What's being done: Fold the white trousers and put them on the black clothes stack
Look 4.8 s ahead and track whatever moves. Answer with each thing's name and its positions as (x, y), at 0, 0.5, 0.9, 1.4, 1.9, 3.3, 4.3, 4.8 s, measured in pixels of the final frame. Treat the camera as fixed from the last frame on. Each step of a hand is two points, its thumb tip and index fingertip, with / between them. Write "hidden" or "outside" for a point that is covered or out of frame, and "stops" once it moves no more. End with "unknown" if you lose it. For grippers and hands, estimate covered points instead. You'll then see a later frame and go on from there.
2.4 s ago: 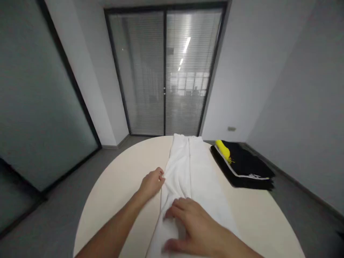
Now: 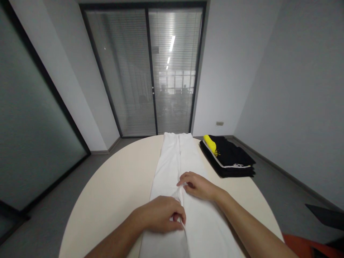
white trousers: (181, 192) (181, 192) (181, 192) (181, 191) (183, 189) (178, 164) (184, 205) (183, 204)
left hand: (181, 229)/(185, 226) (186, 248)/(192, 230) (186, 252)/(192, 241) (188, 252)/(183, 248) (184, 241)/(184, 242) (159, 177)/(160, 173) (147, 254)/(153, 240) (151, 232)/(156, 224)
right hand: (188, 187)/(177, 186) (184, 188)/(180, 189) (187, 189)/(181, 188) (195, 202)/(188, 194) outside/(195, 234) (181, 180)/(180, 173) outside (210, 232)/(206, 223)

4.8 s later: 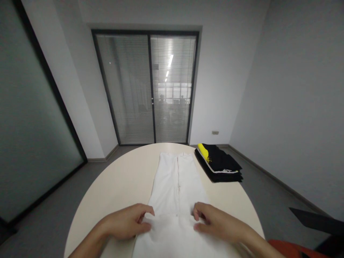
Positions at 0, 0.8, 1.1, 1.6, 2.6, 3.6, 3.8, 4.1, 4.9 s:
white trousers: (177, 205) (178, 193) (177, 196) (178, 208) (175, 197) (178, 201) (176, 199) (175, 191) (178, 207)
left hand: (148, 229)/(153, 223) (160, 170)/(162, 167) (159, 174)/(160, 169) (157, 191)/(160, 193) (161, 165)/(161, 160) (158, 166)/(156, 166) (158, 162)/(157, 161) (159, 155)/(158, 154) (147, 225)/(151, 216)
right hand: (201, 230)/(198, 222) (187, 171)/(184, 165) (184, 173)/(184, 170) (185, 191)/(184, 191) (177, 163)/(175, 161) (189, 168)/(192, 168) (188, 162)/(189, 161) (189, 153)/(188, 150) (211, 224)/(204, 217)

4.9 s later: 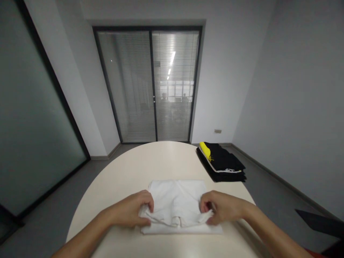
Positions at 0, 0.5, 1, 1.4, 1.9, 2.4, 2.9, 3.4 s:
white trousers: (178, 206) (174, 208) (173, 208) (172, 206) (183, 199) (185, 189) (202, 154) (223, 158)
left hand: (147, 223)/(151, 214) (165, 215)/(168, 188) (162, 187)/(163, 182) (153, 190)/(152, 190) (172, 227)/(169, 221) (183, 208)/(177, 208) (170, 194)/(174, 189) (170, 195)/(174, 189)
right hand: (213, 225)/(205, 217) (178, 227)/(168, 201) (185, 246)/(168, 206) (189, 215)/(177, 203) (193, 183)/(199, 191) (192, 169)/(194, 170) (203, 137)/(204, 136) (228, 148)/(230, 149)

